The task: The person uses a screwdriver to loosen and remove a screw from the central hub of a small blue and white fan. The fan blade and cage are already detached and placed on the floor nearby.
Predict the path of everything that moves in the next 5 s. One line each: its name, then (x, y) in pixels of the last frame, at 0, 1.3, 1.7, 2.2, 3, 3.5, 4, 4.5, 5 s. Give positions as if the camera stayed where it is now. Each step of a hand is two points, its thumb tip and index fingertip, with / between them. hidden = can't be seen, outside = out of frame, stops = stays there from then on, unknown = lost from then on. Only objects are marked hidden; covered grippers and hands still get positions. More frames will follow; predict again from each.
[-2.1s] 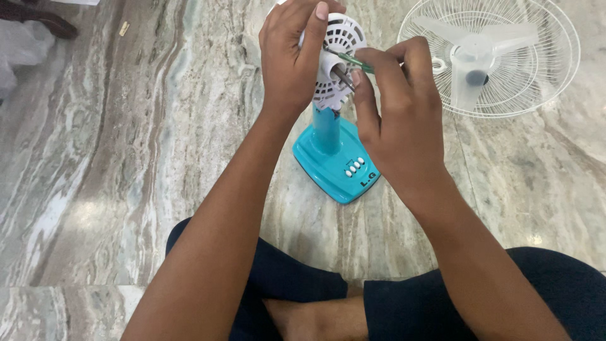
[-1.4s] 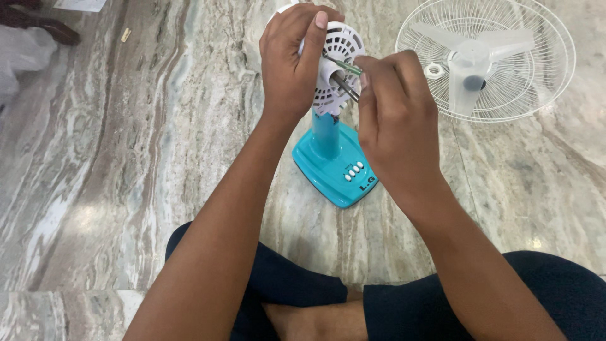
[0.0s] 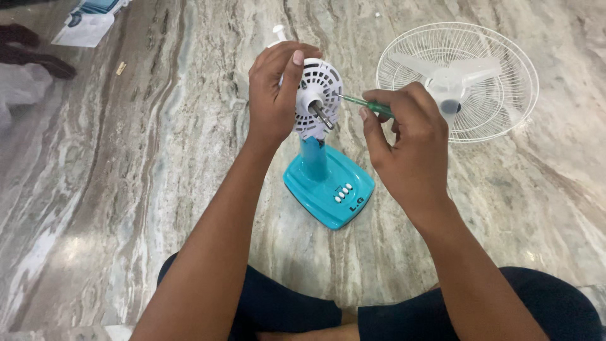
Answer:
green-handled screwdriver: (373, 106) (376, 124) (371, 108) (363, 112) (357, 112) (356, 110) stops
left hand: (299, 50)/(315, 57) (340, 20)/(340, 12) (358, 48)/(352, 50) (359, 57)/(345, 61) (361, 52)/(349, 56) (361, 52)/(343, 67) (362, 50)/(349, 58) stops
right hand: (365, 111)/(366, 97) (365, 130)/(368, 117) (368, 128)/(372, 105) (364, 120)/(364, 109) (359, 120)/(359, 113) (357, 121)/(356, 102) (360, 118)/(354, 104) (363, 117)/(360, 99) (359, 122)/(355, 101)

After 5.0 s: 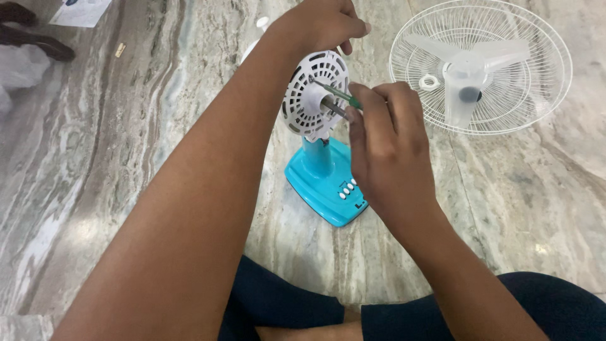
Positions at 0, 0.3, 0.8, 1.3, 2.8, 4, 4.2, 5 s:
green-handled screwdriver: (351, 99) (340, 95) (348, 98) (351, 97) (346, 100) (348, 95) (341, 92) (345, 97)

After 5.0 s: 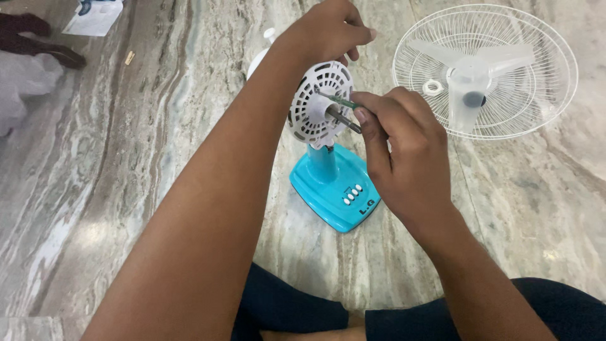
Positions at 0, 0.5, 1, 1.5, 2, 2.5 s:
left hand: (373, 35)/(358, 40) outside (313, 156)/(324, 51) (315, 153)/(322, 56) stops

